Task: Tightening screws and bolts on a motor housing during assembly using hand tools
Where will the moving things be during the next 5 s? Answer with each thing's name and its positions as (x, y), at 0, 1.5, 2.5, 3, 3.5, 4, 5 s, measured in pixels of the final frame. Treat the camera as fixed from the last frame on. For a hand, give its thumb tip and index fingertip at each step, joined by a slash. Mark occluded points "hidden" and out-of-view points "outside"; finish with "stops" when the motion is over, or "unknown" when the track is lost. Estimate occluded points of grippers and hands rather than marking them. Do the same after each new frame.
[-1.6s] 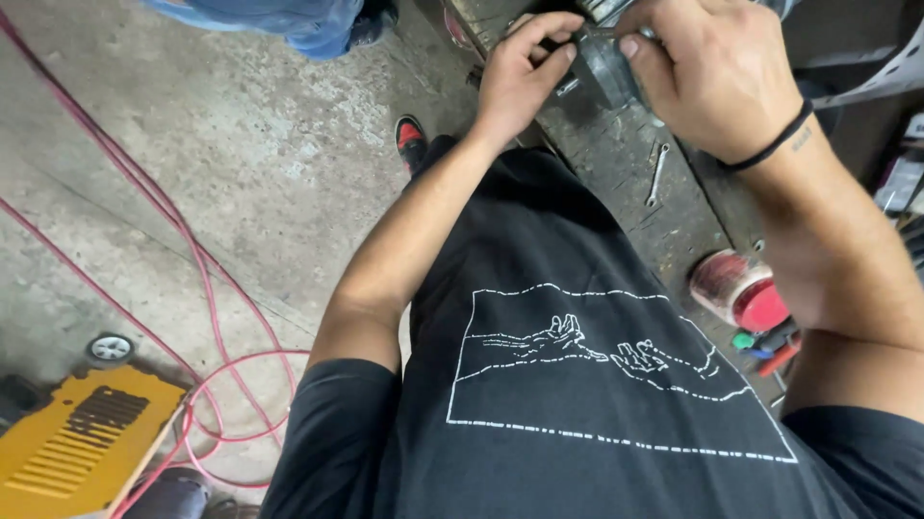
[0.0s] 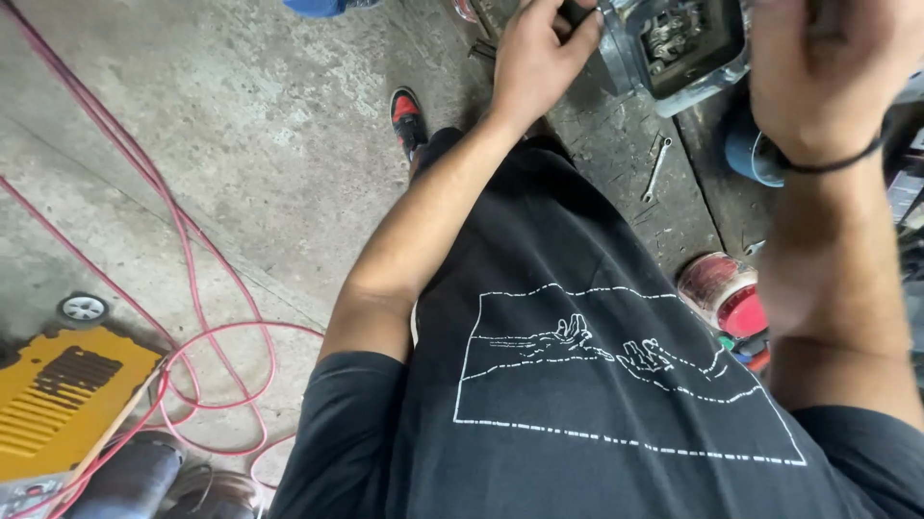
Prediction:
electric motor with steel pump housing: (671, 32) outside stops
larger silver combination wrench: hidden (817, 110) (799, 99) (776, 125) (795, 116) (781, 116) (740, 172)
left hand: (594, 21)/(586, 7) outside outside outside outside outside outside

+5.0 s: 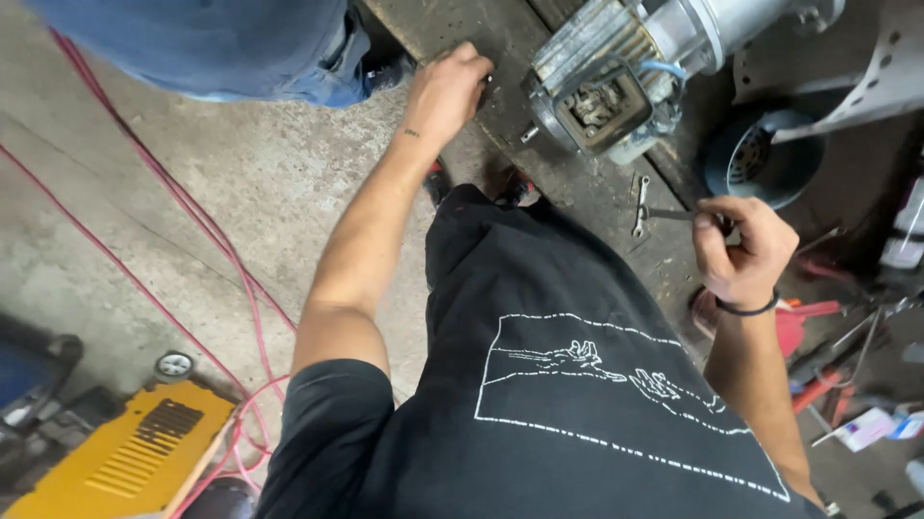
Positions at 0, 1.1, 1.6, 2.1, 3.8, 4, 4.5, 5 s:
electric motor with steel pump housing: (650, 36) (650, 36) (639, 45) (683, 15) (577, 101) (563, 108) (594, 115) (584, 131)
larger silver combination wrench: (679, 215) (677, 232) (683, 230) (689, 228) (689, 228) (682, 225) (601, 222) (589, 207)
left hand: (471, 78)/(487, 71) (596, 199)/(602, 201) (526, 159)/(519, 153) (545, 134)/(505, 70) (502, 142)/(496, 148) (496, 140)/(480, 170) (551, 200)/(565, 172) (584, 193)/(582, 172)
right hand: (709, 215)/(704, 211) (684, 256)/(691, 251) (780, 172)/(792, 155) outside unknown

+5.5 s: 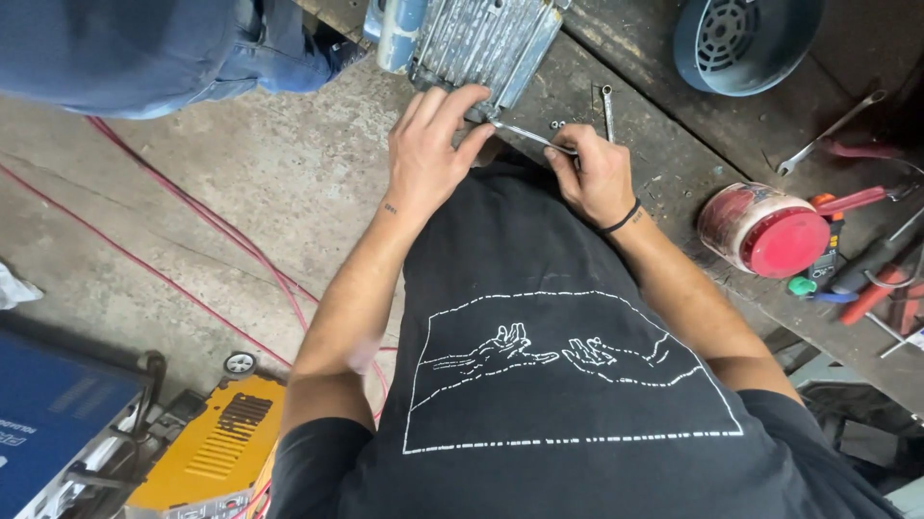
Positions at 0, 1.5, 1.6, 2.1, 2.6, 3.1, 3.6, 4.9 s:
electric motor with steel pump housing: (476, 40) (471, 41) (471, 41) (473, 37) (479, 30) (486, 13) outside outside
larger silver combination wrench: (531, 136) (500, 150) (520, 150) (529, 141) (523, 130) (484, 108) (616, 140) (615, 134)
left hand: (492, 121)/(486, 96) (472, 123)/(476, 97) (473, 124)/(478, 98) (486, 116)/(482, 98) (484, 123)/(482, 101) (485, 127)/(481, 96) (491, 121)/(490, 89) (510, 129)/(487, 108)
right hand: (553, 148)/(560, 141) (487, 162)/(495, 156) (530, 170)/(531, 158) (550, 159)/(540, 144) (538, 144)/(528, 128) (504, 141)/(494, 130) (633, 153)/(628, 135) (644, 148)/(638, 136)

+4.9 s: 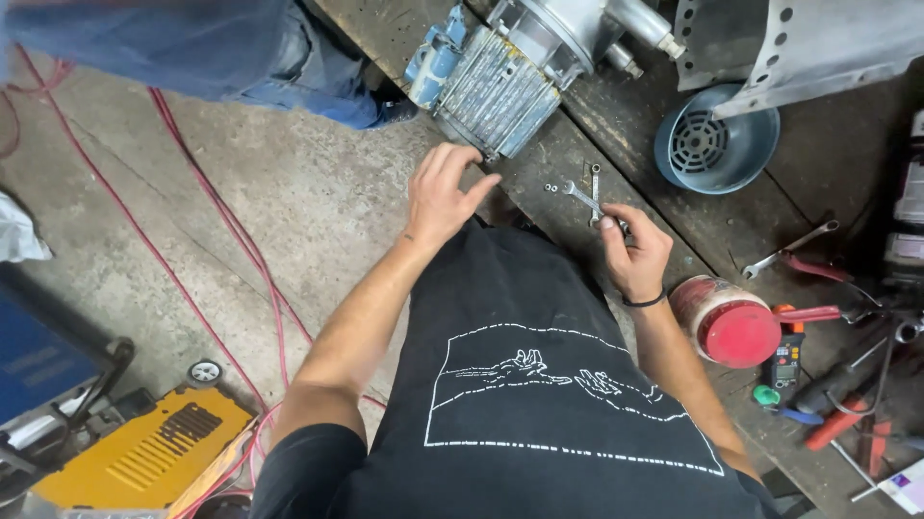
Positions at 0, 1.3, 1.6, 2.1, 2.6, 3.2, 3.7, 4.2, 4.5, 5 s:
larger silver combination wrench: (589, 203) (589, 180) (592, 185) (597, 179) (582, 192) (578, 191) (577, 192) (578, 191) (604, 178) (632, 203)
left hand: (499, 174)/(483, 153) (492, 162)/(484, 160) (496, 165)/(487, 158) (497, 165)/(487, 161) (474, 166)/(469, 159) (497, 165)/(489, 161) (497, 165)/(491, 158) (498, 168)/(490, 164) (541, 214)/(536, 210) (571, 201)/(568, 189)
right hand: (608, 216)/(605, 205) (600, 193)/(596, 182) (602, 193)/(597, 184) (608, 191)/(604, 182) (592, 200)/(587, 191) (589, 201)/(584, 192) (587, 200)/(582, 193) (588, 198)/(582, 190) (615, 186)/(613, 172) (636, 226)/(639, 211)

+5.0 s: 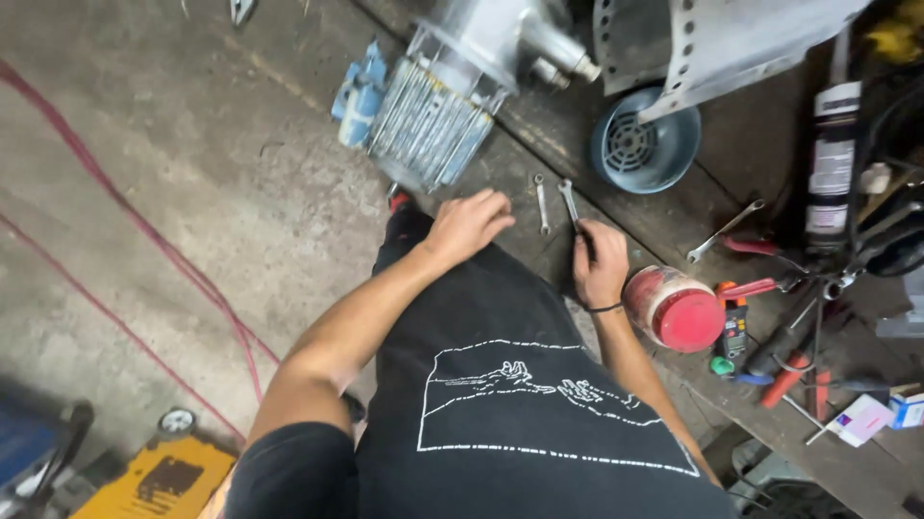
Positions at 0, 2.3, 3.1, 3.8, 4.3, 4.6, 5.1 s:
electric motor with steel pump housing: (455, 79) outside outside (373, 58) (375, 58) (364, 42) (370, 51)
right hand: (580, 233)/(581, 218) (419, 212)/(390, 201) (370, 168)/(339, 172) (395, 199)/(368, 209) (393, 195)/(389, 217) (531, 226)/(539, 229) (558, 225)/(570, 230)

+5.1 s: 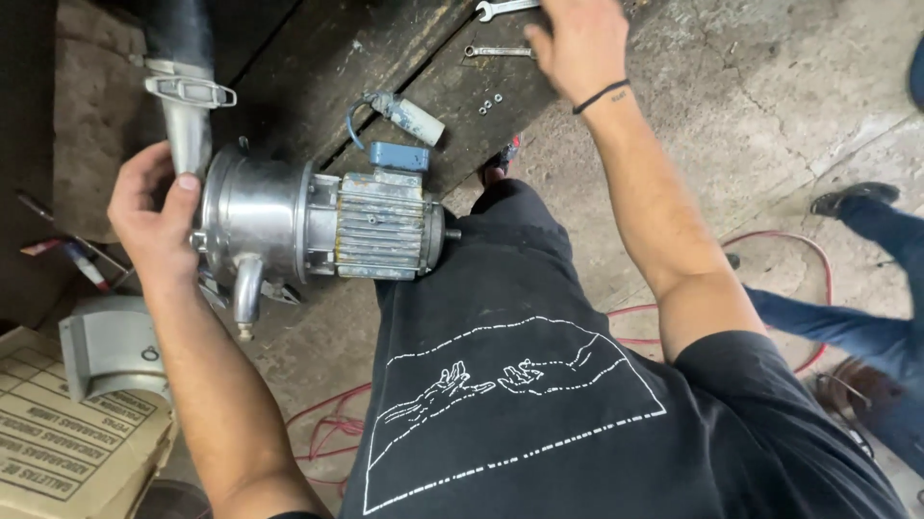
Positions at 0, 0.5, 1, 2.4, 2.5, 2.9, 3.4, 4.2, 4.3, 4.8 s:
electric motor with steel pump housing: (318, 219) (294, 229) (294, 205) (291, 194) stops
larger silver combination wrench: (513, 6) (475, 153) (435, 310) (427, 300) (425, 296) (424, 295) (438, 297) (425, 307) (435, 311) (419, 299)
left hand: (190, 173)/(167, 145) (176, 175)/(149, 142) (381, 280)/(439, 208) (388, 268)/(433, 210) stops
right hand: (530, 27)/(541, 11) (584, 156)/(598, 161) (444, 330)/(453, 316) (437, 316)/(443, 302) (434, 312)/(439, 298) (421, 332)/(423, 330) (459, 313)/(464, 301) (414, 343)/(416, 335) (427, 345)/(429, 333) (424, 329)/(422, 323)

